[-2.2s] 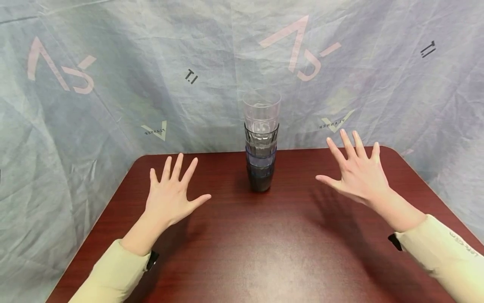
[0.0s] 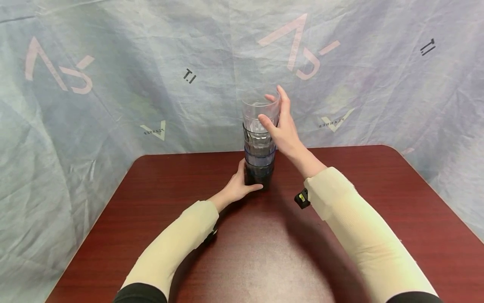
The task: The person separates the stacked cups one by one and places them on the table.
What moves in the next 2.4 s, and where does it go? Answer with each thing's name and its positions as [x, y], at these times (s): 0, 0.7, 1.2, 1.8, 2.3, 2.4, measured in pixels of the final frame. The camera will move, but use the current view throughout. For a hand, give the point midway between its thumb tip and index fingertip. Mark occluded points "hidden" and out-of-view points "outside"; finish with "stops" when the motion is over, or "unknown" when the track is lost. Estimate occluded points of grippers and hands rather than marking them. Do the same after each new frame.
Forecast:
pale pink faceted cup: [260, 111] [261, 111] [260, 111] [260, 111] [265, 92] [267, 88]
right hand: [270, 98] [269, 101] [266, 99] [267, 99] [274, 80] [277, 76]

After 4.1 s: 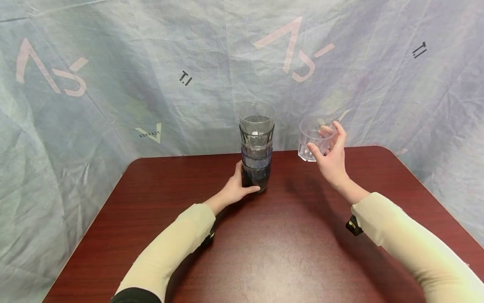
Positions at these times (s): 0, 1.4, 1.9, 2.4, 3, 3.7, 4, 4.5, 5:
pale pink faceted cup: [315, 139] [296, 164] stops
right hand: [321, 132] [302, 160] [312, 147] [320, 128] [293, 117] [265, 117] stops

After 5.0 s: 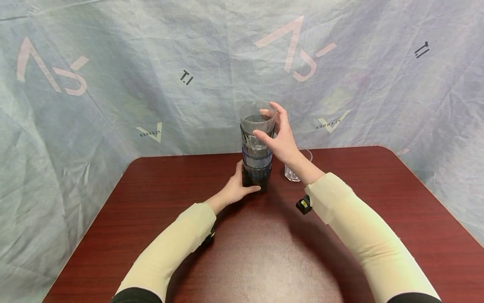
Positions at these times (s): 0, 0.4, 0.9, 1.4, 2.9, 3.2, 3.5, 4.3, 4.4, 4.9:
clear smooth cup: [258, 122] [257, 122] [258, 121] [263, 112] [333, 131] [334, 145] [333, 154] [328, 164] [327, 164] [324, 163]
right hand: [264, 116] [264, 118] [264, 116] [268, 104] [338, 126] [339, 140] [338, 150] [333, 158] stops

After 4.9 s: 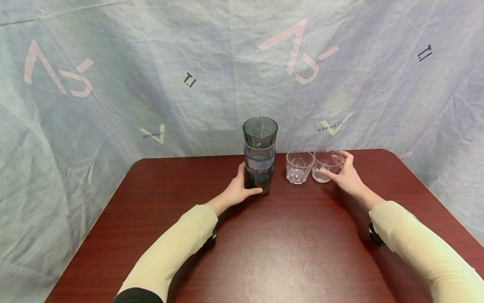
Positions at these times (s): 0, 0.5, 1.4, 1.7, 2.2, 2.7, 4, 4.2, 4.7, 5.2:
smoky gray cup: [260, 137] [260, 137] [260, 137] [260, 137] [260, 136] [260, 136] [289, 113] [303, 115] [332, 126] [350, 137]
right hand: [332, 162] [336, 147] [283, 125] [270, 130] [264, 132] [264, 132] [294, 108] [307, 110] [337, 121] [355, 133]

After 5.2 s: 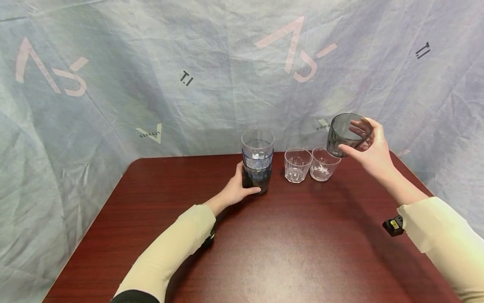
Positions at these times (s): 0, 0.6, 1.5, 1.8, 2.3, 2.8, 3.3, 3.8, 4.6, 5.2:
smoky gray cup: [348, 136] [361, 144] [357, 164] [354, 165] stops
right hand: [353, 131] [365, 141] [362, 158] [360, 159] [362, 157] [355, 132] [309, 136] [276, 141] [263, 144] [263, 144]

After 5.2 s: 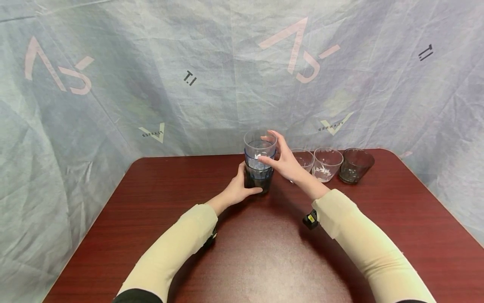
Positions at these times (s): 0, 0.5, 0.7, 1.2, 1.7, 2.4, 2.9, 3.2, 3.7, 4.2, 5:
clear textured cup: [260, 148] [260, 147] [260, 147] [268, 136] [292, 132] [315, 158] [310, 181] [309, 187] stops
right hand: [265, 144] [266, 143] [265, 143] [272, 132] [296, 130] [319, 158] [316, 181] [314, 184] [313, 185] [317, 174] [283, 146]

